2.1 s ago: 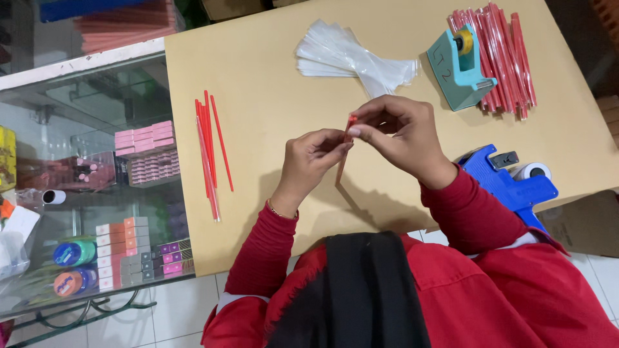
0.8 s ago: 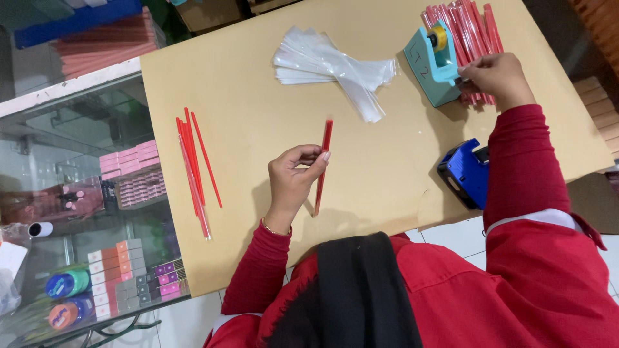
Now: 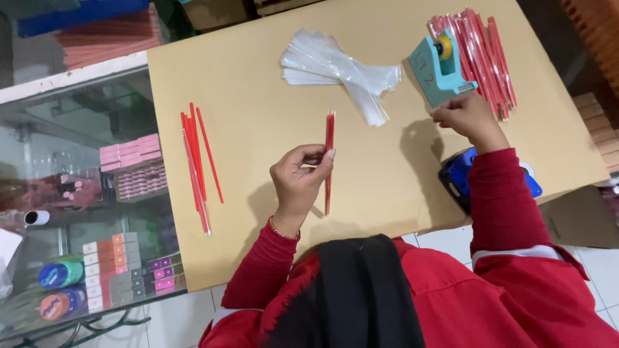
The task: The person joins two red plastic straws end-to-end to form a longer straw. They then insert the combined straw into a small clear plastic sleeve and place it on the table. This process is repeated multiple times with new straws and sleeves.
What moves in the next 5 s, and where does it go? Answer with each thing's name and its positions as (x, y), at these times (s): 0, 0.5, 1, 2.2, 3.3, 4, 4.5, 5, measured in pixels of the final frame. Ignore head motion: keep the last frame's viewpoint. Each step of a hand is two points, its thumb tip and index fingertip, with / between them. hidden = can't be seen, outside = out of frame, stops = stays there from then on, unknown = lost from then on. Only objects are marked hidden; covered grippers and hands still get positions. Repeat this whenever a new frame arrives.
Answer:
red straws wrapped in clear sleeve: (329, 162) (326, 165) (327, 166) (329, 177) (333, 158) (329, 167) (326, 174) (327, 172)
right hand: (432, 114)/(434, 114) (343, 126)/(354, 92) (335, 125)/(345, 106) (321, 142)/(329, 138) (340, 149)/(349, 140) (331, 159)/(338, 150) stops

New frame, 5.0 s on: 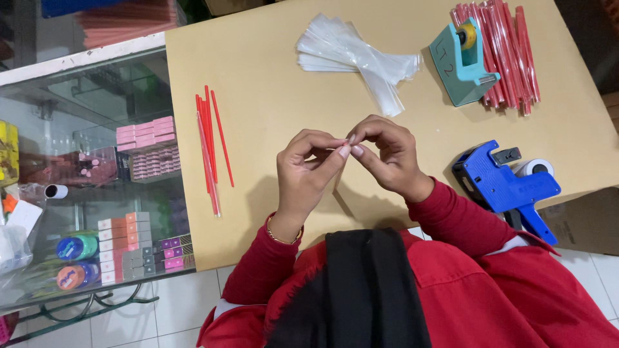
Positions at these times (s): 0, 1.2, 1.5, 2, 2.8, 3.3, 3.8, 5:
red straws wrapped in clear sleeve: (342, 160) (339, 166) (339, 163) (341, 165) (345, 133) (344, 132) (346, 130) (350, 129)
left hand: (347, 147)/(342, 142) (340, 145)/(337, 141) (342, 143)/(340, 140) (337, 145)/(339, 138) (344, 127)/(346, 124) (343, 124)/(345, 121) (347, 123)/(354, 122) (348, 127)/(349, 131)
right hand: (352, 147)/(353, 142) (347, 140)/(347, 138) (348, 133)/(345, 140) (479, 67)/(483, 57) (492, 71)/(490, 77) (492, 89)/(487, 93) (395, 112)/(390, 105) (361, 118)/(375, 106)

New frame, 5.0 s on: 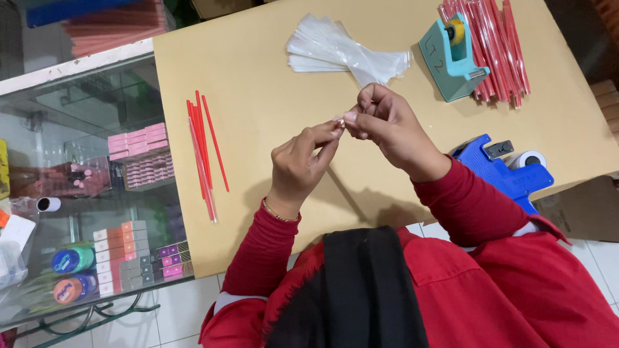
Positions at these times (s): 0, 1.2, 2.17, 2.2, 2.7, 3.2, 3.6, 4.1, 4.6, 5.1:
red straws wrapped in clear sleeve: (339, 130) (321, 150) (338, 132) (342, 128) (358, 123) (381, 119) (453, 49) (510, 34) hidden hidden
left hand: (337, 129)/(337, 133) (322, 131)/(324, 128) (341, 139)/(344, 133) (340, 139)/(345, 134) (320, 160)/(333, 167) (331, 171)/(338, 167) (348, 172)/(345, 156) (271, 163)/(257, 149) (237, 165)/(217, 157) (234, 164)/(211, 157)
right hand: (349, 119)/(363, 106) (321, 140)/(327, 130) (340, 104)/(333, 117) (344, 99)/(337, 116) (422, 64)/(374, 79) (454, 67)/(404, 66) (441, 83)/(437, 76) (505, 66)/(505, 59) (377, 103)/(377, 88) (378, 118)/(383, 105)

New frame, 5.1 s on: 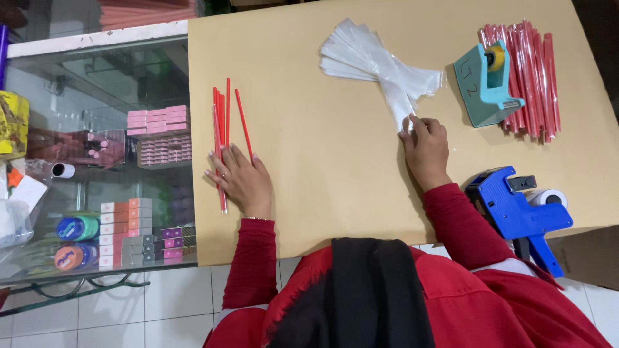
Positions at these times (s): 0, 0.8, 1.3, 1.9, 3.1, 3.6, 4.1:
bunch of loose red straws: (221, 140) (220, 140) (260, 135) (287, 123) stops
red plastic straw: (246, 133) (243, 136) (265, 132) hidden hidden (329, 121) (375, 85)
clear plastic sleeve: (397, 97) (392, 107) (384, 111) (382, 121) (343, 197) (335, 191) (322, 203)
left hand: (253, 157)/(232, 147) (248, 156)/(218, 143) (264, 154)/(259, 136) (332, 161)/(318, 129) (331, 176)/(329, 173) (317, 170)/(312, 166) (330, 173)/(322, 167)
right hand: (404, 132)/(411, 120) (401, 145)/(405, 135) (395, 149)/(395, 144) (390, 154)/(384, 154) (306, 133)/(304, 130) (332, 126)/(335, 110) (377, 76)/(374, 66)

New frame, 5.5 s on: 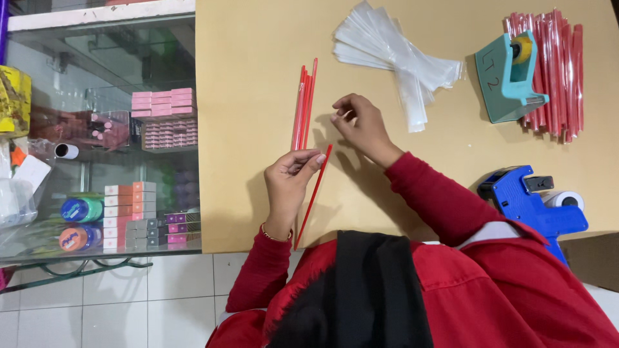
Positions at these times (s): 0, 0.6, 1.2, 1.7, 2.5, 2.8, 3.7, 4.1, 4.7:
red plastic straw: (313, 196) (306, 158) (322, 145) (318, 150) (346, 150) (355, 156) (363, 136) (366, 139) (366, 149)
red plastic straw: (309, 108) (318, 108) (324, 126) (354, 114) (497, 41) (443, 54) (376, 140) (377, 142) (375, 150)
clear plastic sleeve: (311, 196) (305, 159) (320, 149) (316, 153) (344, 152) (352, 156) (363, 132) (366, 137) (367, 146)
left hand: (324, 157)/(318, 149) (298, 118)/(293, 113) (322, 107)/(311, 100) (316, 112)/(305, 105) (361, 118)/(354, 110) (374, 124)/(373, 114) (368, 137)/(363, 124) (339, 149)/(340, 146) (335, 151)/(339, 149)
right hand: (333, 117)/(336, 106) (316, 114)/(321, 100) (353, 131)/(336, 117) (342, 126)/(343, 119) (534, 12)/(535, 18) (426, 40)/outside (399, 93)/(404, 89) (407, 106)/(424, 80) (396, 144)/(398, 143)

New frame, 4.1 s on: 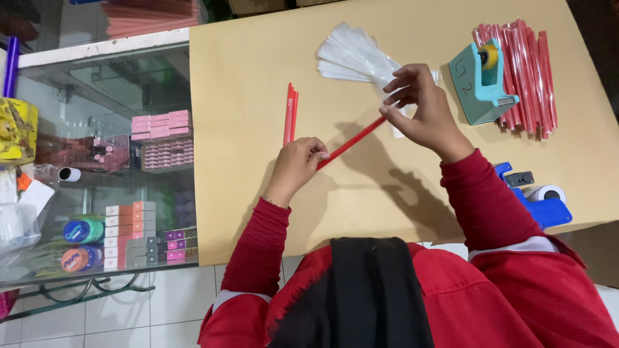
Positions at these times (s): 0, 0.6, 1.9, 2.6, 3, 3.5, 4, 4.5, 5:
red plastic straw: (348, 144) (351, 155) (346, 156) (359, 156) (359, 154) stops
red plastic straw: (351, 143) (355, 154) (350, 154) (363, 154) (363, 152) (361, 152) (362, 146) stops
clear plastic sleeve: (348, 142) (352, 152) (347, 154) (360, 155) stops
left hand: (325, 156)/(326, 153) (323, 159)/(326, 157) (311, 156)/(311, 153) (339, 160)/(338, 158) (341, 158)/(337, 157) (340, 154)/(339, 153) (340, 148)/(338, 147) (338, 147)/(334, 147) (335, 151)/(333, 151)
right hand: (381, 111)/(394, 87) (380, 149)/(382, 148) (382, 152)/(385, 148) (384, 158)/(384, 154) (385, 152)/(384, 151) (379, 155)/(380, 151) (380, 150)/(381, 150) stops

